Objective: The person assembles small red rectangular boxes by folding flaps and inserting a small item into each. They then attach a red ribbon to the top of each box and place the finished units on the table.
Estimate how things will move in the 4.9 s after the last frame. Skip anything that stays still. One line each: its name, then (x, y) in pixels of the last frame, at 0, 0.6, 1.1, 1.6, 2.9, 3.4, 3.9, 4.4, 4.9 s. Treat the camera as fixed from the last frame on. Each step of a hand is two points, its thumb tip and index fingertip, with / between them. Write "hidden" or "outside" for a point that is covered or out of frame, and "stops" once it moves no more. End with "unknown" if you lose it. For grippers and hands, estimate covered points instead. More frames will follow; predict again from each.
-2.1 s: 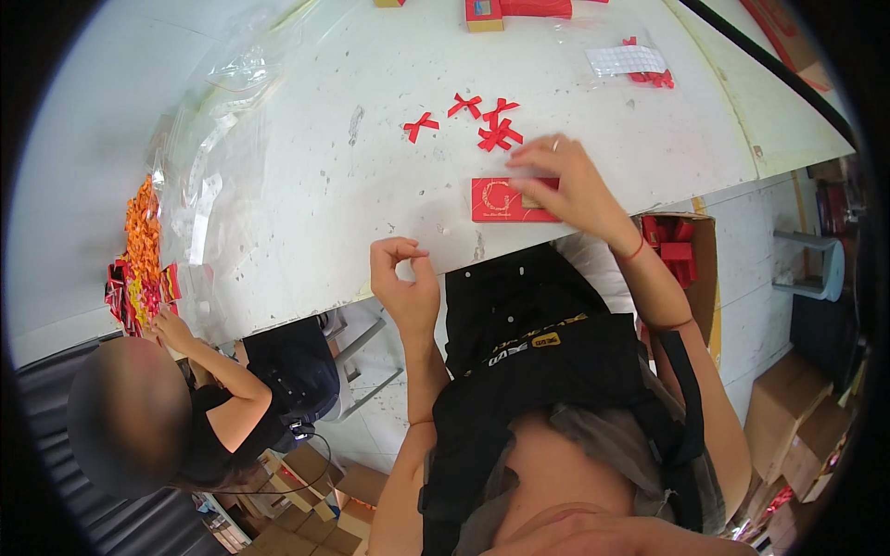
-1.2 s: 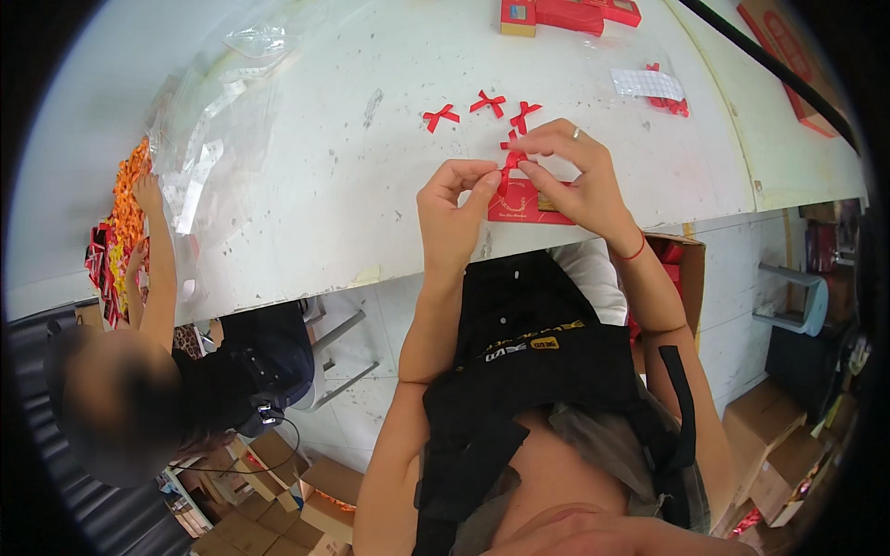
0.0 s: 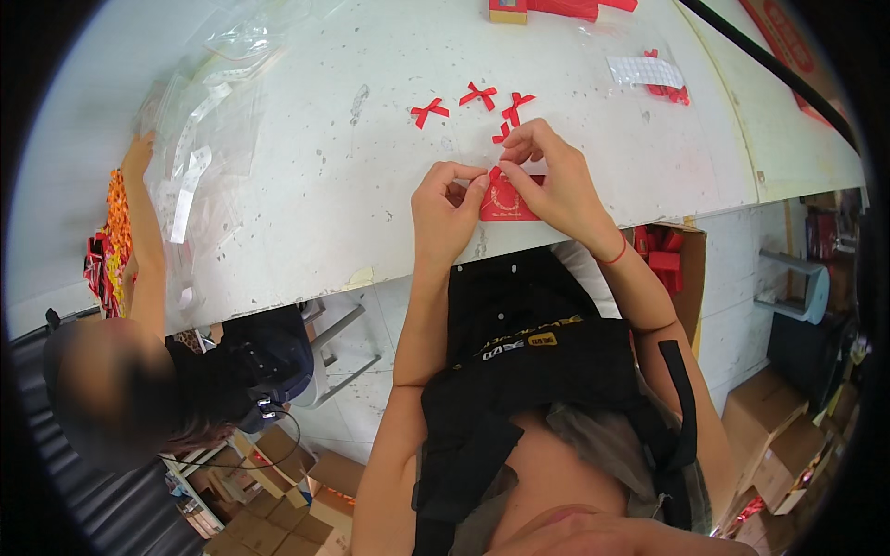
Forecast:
red gift box: (515, 200) (699, 299) hidden hidden hidden hidden hidden hidden hidden
red gift box: (508, 10) (508, 10) (555, 120) (520, 192) (511, 227) (519, 232) (524, 215) stops
left hand: (484, 180)/(481, 182) (520, 56)/(497, 33) (560, 178)/(547, 121) (484, 185)/(477, 176) (488, 199)/(486, 175) (474, 193)/(483, 179) (485, 197)/(477, 186) stops
right hand: (502, 171)/(512, 145) (674, 275)/(696, 208) (553, 157)/(584, 92) (522, 215)/(530, 170) (517, 253)/(511, 190) (513, 254)/(511, 193) (524, 238)/(530, 174) stops

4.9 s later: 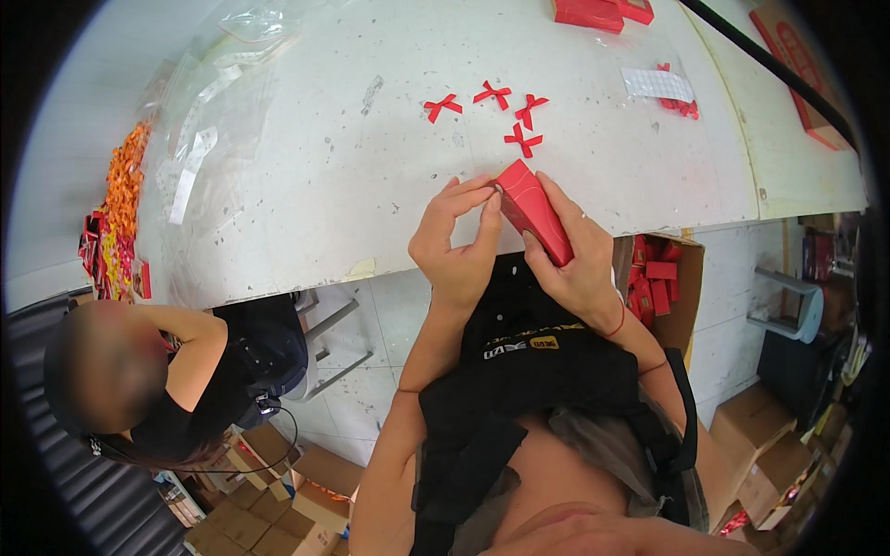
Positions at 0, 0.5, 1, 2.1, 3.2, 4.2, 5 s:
red gift box: (534, 213) (533, 210) (534, 213) (525, 187) (524, 187) (587, 215) hidden
red gift box: (588, 14) (588, 14) (588, 14) (588, 14) (588, 14) (588, 14) (563, 143)
red ribbon bow: (523, 140) (523, 140) (523, 140) (525, 138) (490, 171) (567, 208) hidden
left hand: (494, 195)/(489, 190) (496, 201)/(489, 198) (473, 222)/(470, 224) (499, 194)/(495, 190) (477, 164)/(466, 158) (508, 153)/(497, 134) (505, 100)/(534, 121)
right hand: (534, 235)/(543, 173) (542, 236)/(542, 176) (538, 235)/(539, 188) (540, 145)/(544, 140) (501, 156)/(511, 154) (581, 245)/(580, 187) (619, 185)/(653, 115)

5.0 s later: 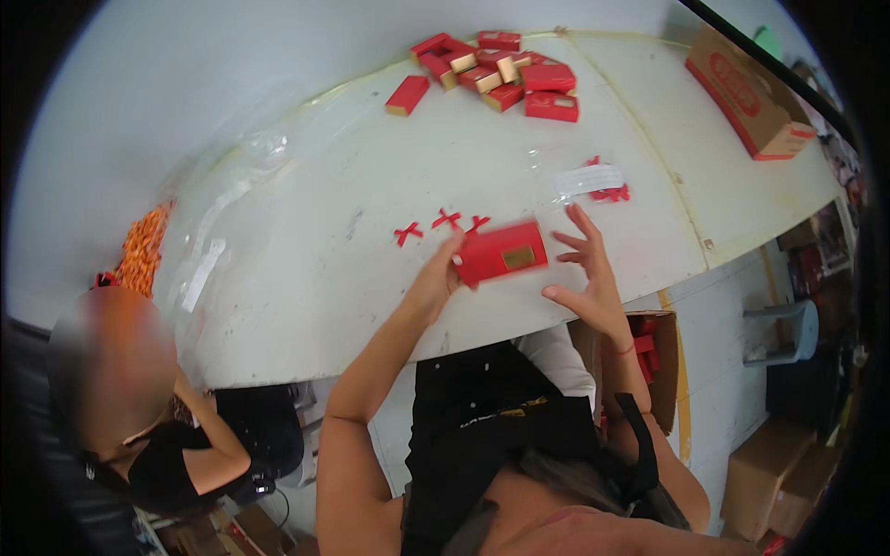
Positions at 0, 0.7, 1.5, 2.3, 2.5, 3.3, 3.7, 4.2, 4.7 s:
red gift box: (501, 253) (501, 297) (492, 301) (502, 301) (505, 298) (491, 287) stops
red ribbon bow: (477, 224) (477, 224) (477, 224) (477, 224) (477, 224) (477, 224) (476, 229) (449, 281) (455, 279)
left hand: (452, 224)/(480, 237) (459, 296)/(455, 282) (457, 295)/(452, 290) (455, 292)/(451, 282) (458, 292)/(455, 282) (393, 398)/(400, 391) (421, 320)/(421, 336) (462, 287)/(440, 249) (472, 292)/(451, 251)
right hand: (546, 280)/(569, 213) (501, 306)/(517, 276) (488, 317)/(506, 287) (496, 318)/(521, 287) (498, 315)/(523, 283) (489, 223)/(481, 210) (484, 220)/(482, 212) (464, 268)/(465, 264) (469, 266)/(469, 261)

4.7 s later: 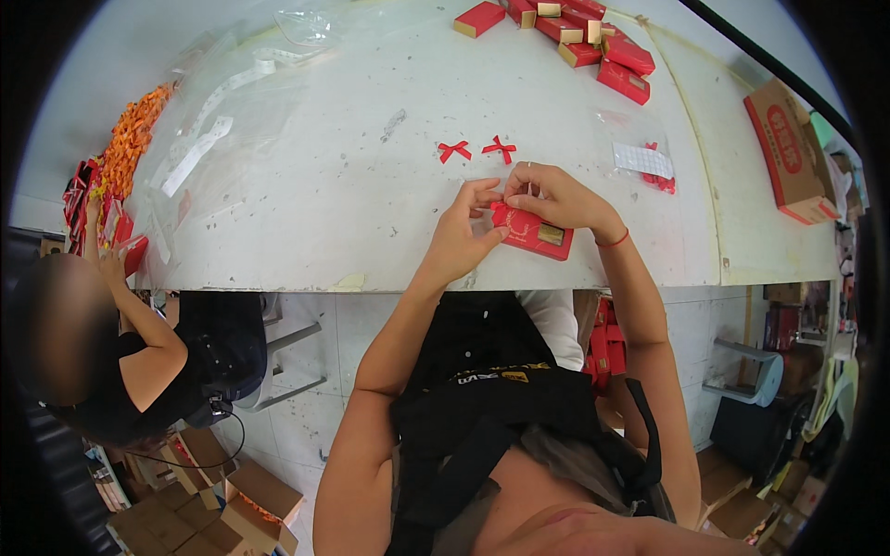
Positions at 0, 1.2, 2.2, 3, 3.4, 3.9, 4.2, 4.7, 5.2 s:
red gift box: (533, 232) (663, 362) hidden hidden hidden hidden hidden hidden hidden
red gift box: (623, 82) (623, 82) (512, 258) (505, 279) (519, 256) stops
red ribbon bow: (499, 147) (499, 147) (499, 147) (499, 147) (499, 147) (496, 185) (488, 235) (479, 237) (488, 236)
left hand: (508, 231)/(496, 183) (604, 117)/(608, 99) (471, 248)/(470, 230) (457, 252)/(455, 250) (377, 340)/(373, 338) (420, 281)/(417, 271) (481, 240)/(474, 232) (472, 236)/(464, 244) (475, 227)/(466, 231)
right hand: (512, 203)/(512, 199) (661, 345)/(688, 295) (518, 288)/(529, 240) (512, 303)/(526, 263) (527, 227)/(535, 178) (512, 192)/(512, 188) (504, 237)/(505, 232) (490, 229)/(501, 228) (516, 254)/(525, 218)

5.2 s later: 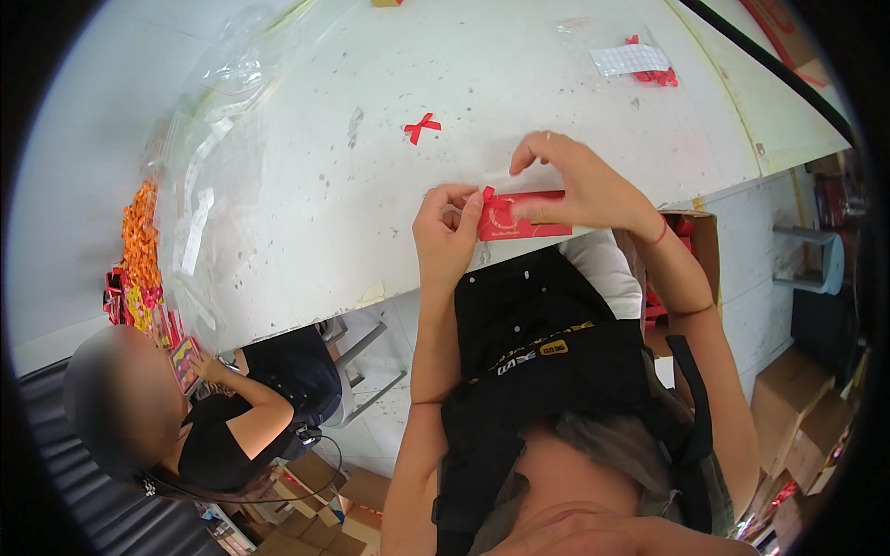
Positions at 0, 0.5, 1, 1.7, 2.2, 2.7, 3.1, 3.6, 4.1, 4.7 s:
red gift box: (526, 215) (720, 262) hidden hidden hidden hidden hidden hidden hidden hidden
red gift box sleeve: outside outside outside (513, 196) (516, 197) (517, 200) (519, 199) (519, 197) (515, 199) (511, 201)
left hand: (473, 197)/(466, 204) (513, 60)/(494, 42) (515, 32)/outside (459, 195)/(456, 184) (458, 190)/(457, 182) (455, 201)/(457, 190) (460, 198)/(456, 196) (465, 194)/(460, 196) (462, 191)/(457, 187) (457, 195)/(453, 193)
right hand: (520, 214)/(516, 171) (695, 282)/(702, 209) (656, 210)/(672, 151) (528, 221)/(525, 176) (525, 220)/(525, 173) (526, 222)/(524, 175) (526, 223)/(524, 174) (524, 226)/(525, 175) (525, 229)/(528, 179) (524, 228)/(523, 182)

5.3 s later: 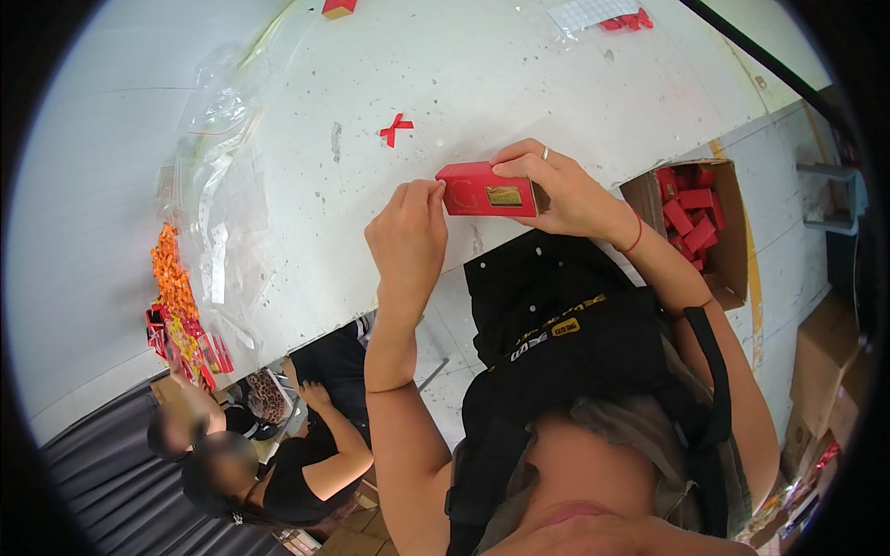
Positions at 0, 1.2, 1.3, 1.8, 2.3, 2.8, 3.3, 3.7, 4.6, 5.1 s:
red gift box sleeve: (488, 190) (486, 190) (488, 189) (495, 191) (499, 184) (465, 204) (456, 208) (459, 208) (462, 204) (468, 199)
black inner tray with gold contents: hidden hidden hidden hidden (556, 172) (536, 181) (580, 119) (550, 163) (532, 167) (544, 171)
left hand: (438, 188)/(433, 190) (442, 184)/(437, 192) (441, 183)/(438, 189) (400, 322)/(393, 315) (482, 217)/(432, 196) (435, 228)/(402, 229) (432, 236)/(405, 227) (439, 234)/(404, 211) (440, 227)/(389, 190) (451, 228)/(390, 193)
right hand: (512, 212)/(500, 173) (514, 210)/(497, 178) (514, 211)/(499, 177) (517, 216)/(509, 162) (519, 214)/(508, 158) (559, 208)/(529, 143) (623, 149)/(563, 90) (575, 171)/(525, 147) (546, 193)/(512, 168) (555, 191)/(526, 176)

